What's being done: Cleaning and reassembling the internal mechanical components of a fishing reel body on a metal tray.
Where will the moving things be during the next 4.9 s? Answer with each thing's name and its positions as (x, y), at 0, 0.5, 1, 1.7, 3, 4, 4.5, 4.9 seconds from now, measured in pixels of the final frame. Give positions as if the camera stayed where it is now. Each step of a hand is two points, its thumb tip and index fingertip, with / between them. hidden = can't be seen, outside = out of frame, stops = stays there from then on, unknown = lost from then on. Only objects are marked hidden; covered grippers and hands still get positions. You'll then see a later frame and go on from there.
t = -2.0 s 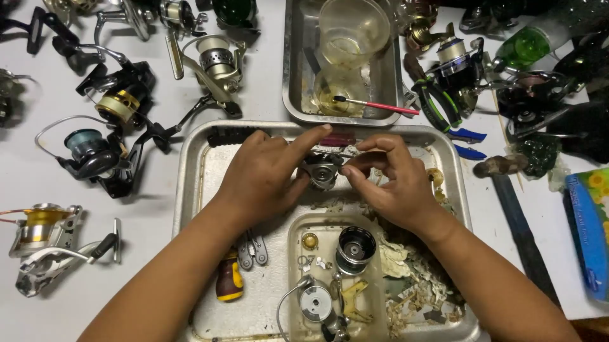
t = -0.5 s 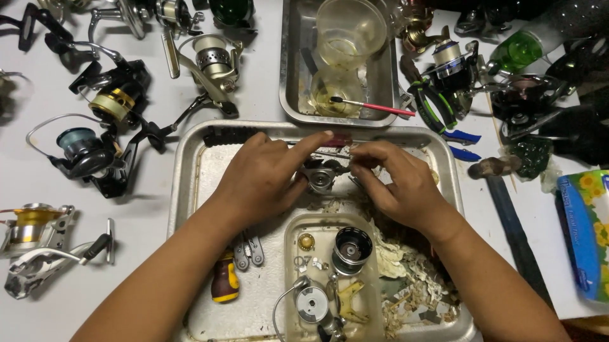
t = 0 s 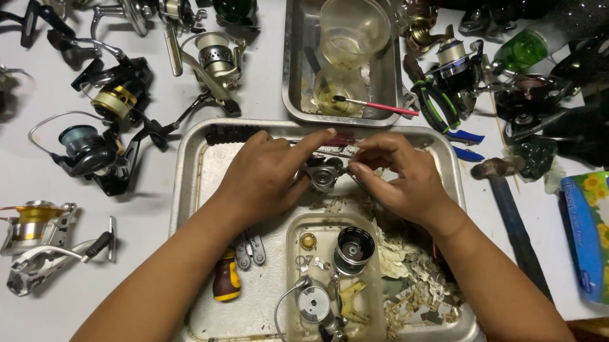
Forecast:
left hand: (301, 173)/(329, 130) (302, 173)/(328, 129) (301, 174)/(322, 124) (298, 171)/(323, 124) (296, 171)/(315, 118) (298, 170)/(320, 123) (298, 171)/(326, 126) (300, 171)/(328, 127)
right hand: (355, 163)/(362, 141) (339, 162)/(335, 140) (337, 164)/(328, 145) (340, 162)/(328, 153) (345, 163)/(343, 153) (343, 164)/(337, 158) stops

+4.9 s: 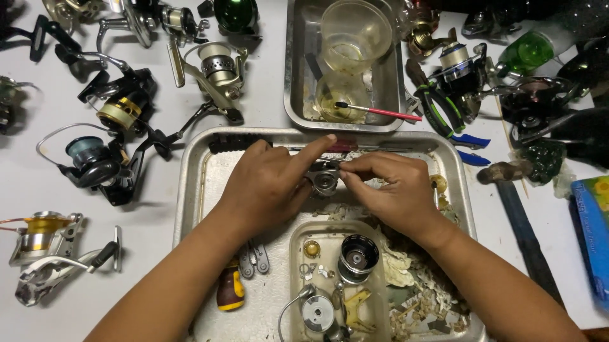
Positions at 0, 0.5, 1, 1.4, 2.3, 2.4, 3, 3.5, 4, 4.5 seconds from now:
silver fishing reel body: (324, 179) (324, 180) (326, 199) (325, 200) (353, 154) (356, 147) (354, 148) (329, 149) (331, 160) (329, 160)
left hand: (302, 177)/(329, 134) (303, 178)/(330, 134) (325, 205)/(340, 155) (329, 214)/(344, 156) (325, 144)/(341, 87) (320, 130)/(315, 73) (349, 164)/(330, 113) (333, 148)/(347, 118) (336, 167)/(353, 134) (332, 167)/(353, 132)
right hand: (345, 168)/(340, 165) (343, 176)/(332, 153) (344, 201)/(332, 184) (343, 200)/(334, 184) (371, 155)/(375, 108) (374, 150)/(378, 105) (368, 156)/(388, 103) (346, 181)/(360, 120) (336, 181)/(343, 144) (338, 179)/(342, 148)

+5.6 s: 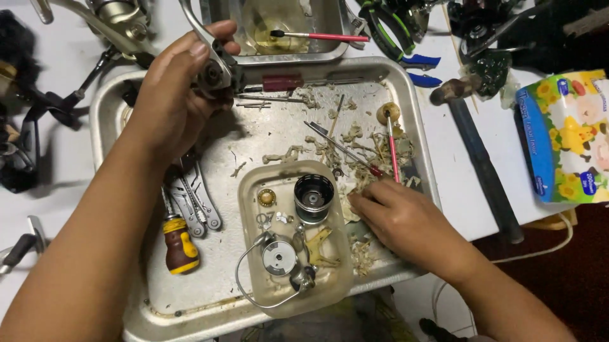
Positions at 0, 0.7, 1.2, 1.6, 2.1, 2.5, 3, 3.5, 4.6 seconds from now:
silver fishing reel body: (215, 74) (213, 68) (218, 68) (225, 72) (228, 72) (209, 72) (200, 79) (196, 78) (199, 61)
left hand: (204, 47)/(232, 26) (198, 42)/(221, 22) (197, 39)/(225, 23) (208, 46)/(232, 25) (210, 44)/(236, 27) (176, 21)/(216, 15) (163, 16)/(213, 17) (158, 15)/(209, 17) (165, 18)/(197, 1)
right hand: (363, 211)/(353, 197) (349, 214)/(352, 212) (347, 132)/(340, 99) (242, 111)/(223, 47) (255, 71)/(249, 32) (279, 83)/(255, 76) (282, 86)/(272, 82) (282, 75)/(270, 66) (258, 112)/(260, 99)

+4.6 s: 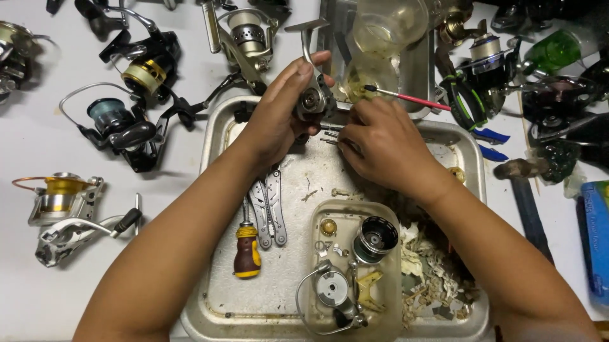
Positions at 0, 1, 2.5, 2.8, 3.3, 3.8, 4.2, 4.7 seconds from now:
silver fishing reel body: (313, 100) (322, 96) (323, 171) (323, 172) (320, 170) (326, 166) stops
thin metal shaft: (331, 135) (331, 135) (331, 135) (331, 135) (331, 135) (331, 135) (331, 135) (374, 125)
left hand: (309, 67)/(328, 56) (305, 63)/(330, 52) (247, 47)/(257, 14) (247, 46)/(259, 13) (250, 45)/(261, 15) (265, 48)/(280, 22) (268, 50)/(283, 24) (263, 50)/(272, 15)
right hand: (341, 149)/(346, 138) (351, 103)/(349, 74) (321, 170)/(318, 156) (319, 174)/(318, 161) (316, 169)/(313, 152) (375, 139)/(375, 134) (358, 142)/(366, 142) (386, 136)/(388, 140)

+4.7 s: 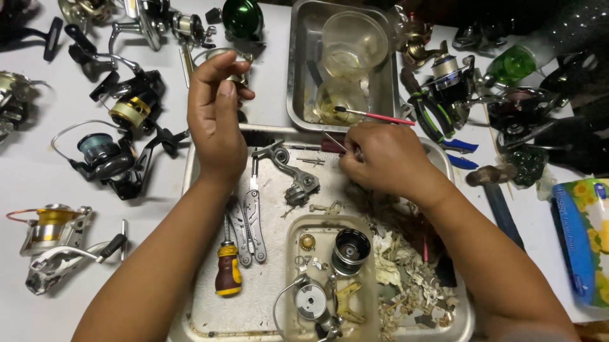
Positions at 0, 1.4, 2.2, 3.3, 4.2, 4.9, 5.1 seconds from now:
thin metal shaft: (338, 144) (351, 114) (352, 164) (406, 179) (394, 187) (385, 176) (386, 184)
crumpled stained white tissue: (385, 259) (385, 259) (421, 248) (388, 182) (403, 184) (394, 177) (389, 182)
left hand: (226, 88)/(232, 59) (351, 118)/(347, 119) (351, 163)/(355, 156) (383, 209)/(378, 142) (358, 201)/(379, 155) (355, 199)/(359, 144) (365, 203)/(367, 152)
right hand: (353, 154)/(357, 157) (407, 186)/(402, 174) (442, 229)/(427, 224) (392, 179)/(390, 168) (409, 167)/(415, 183) (404, 171)/(399, 160) (393, 173)/(392, 168)

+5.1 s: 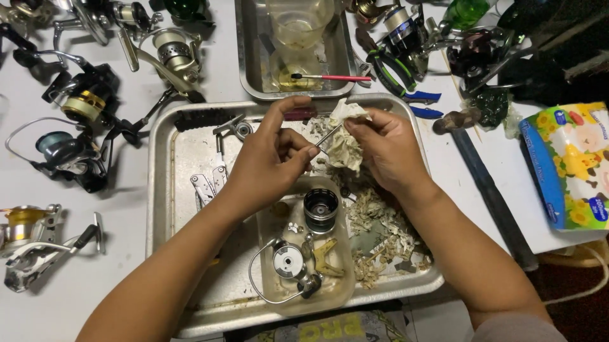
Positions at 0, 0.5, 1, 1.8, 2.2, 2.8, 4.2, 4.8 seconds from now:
thin metal shaft: (333, 132) (336, 130) (334, 134) (337, 116) (343, 122) (348, 120) (362, 105) (332, 122)
crumpled stained white tissue: (345, 136) (347, 128) (338, 133) (352, 132) (338, 141) (339, 140) (337, 128) (325, 137)
left hand: (317, 154)/(310, 104) (317, 154)/(306, 104) (321, 153)/(307, 102) (320, 147)/(304, 106) (328, 152)/(311, 106) (337, 161)/(333, 135) (322, 141)/(321, 133) (331, 148)/(331, 131)
right hand: (349, 126)/(347, 122) (349, 119)/(351, 109) (332, 133)/(333, 120) (362, 113)/(358, 105) (340, 123)/(338, 123) (343, 124)/(343, 133) (357, 117)/(354, 117) (328, 141)/(329, 129)

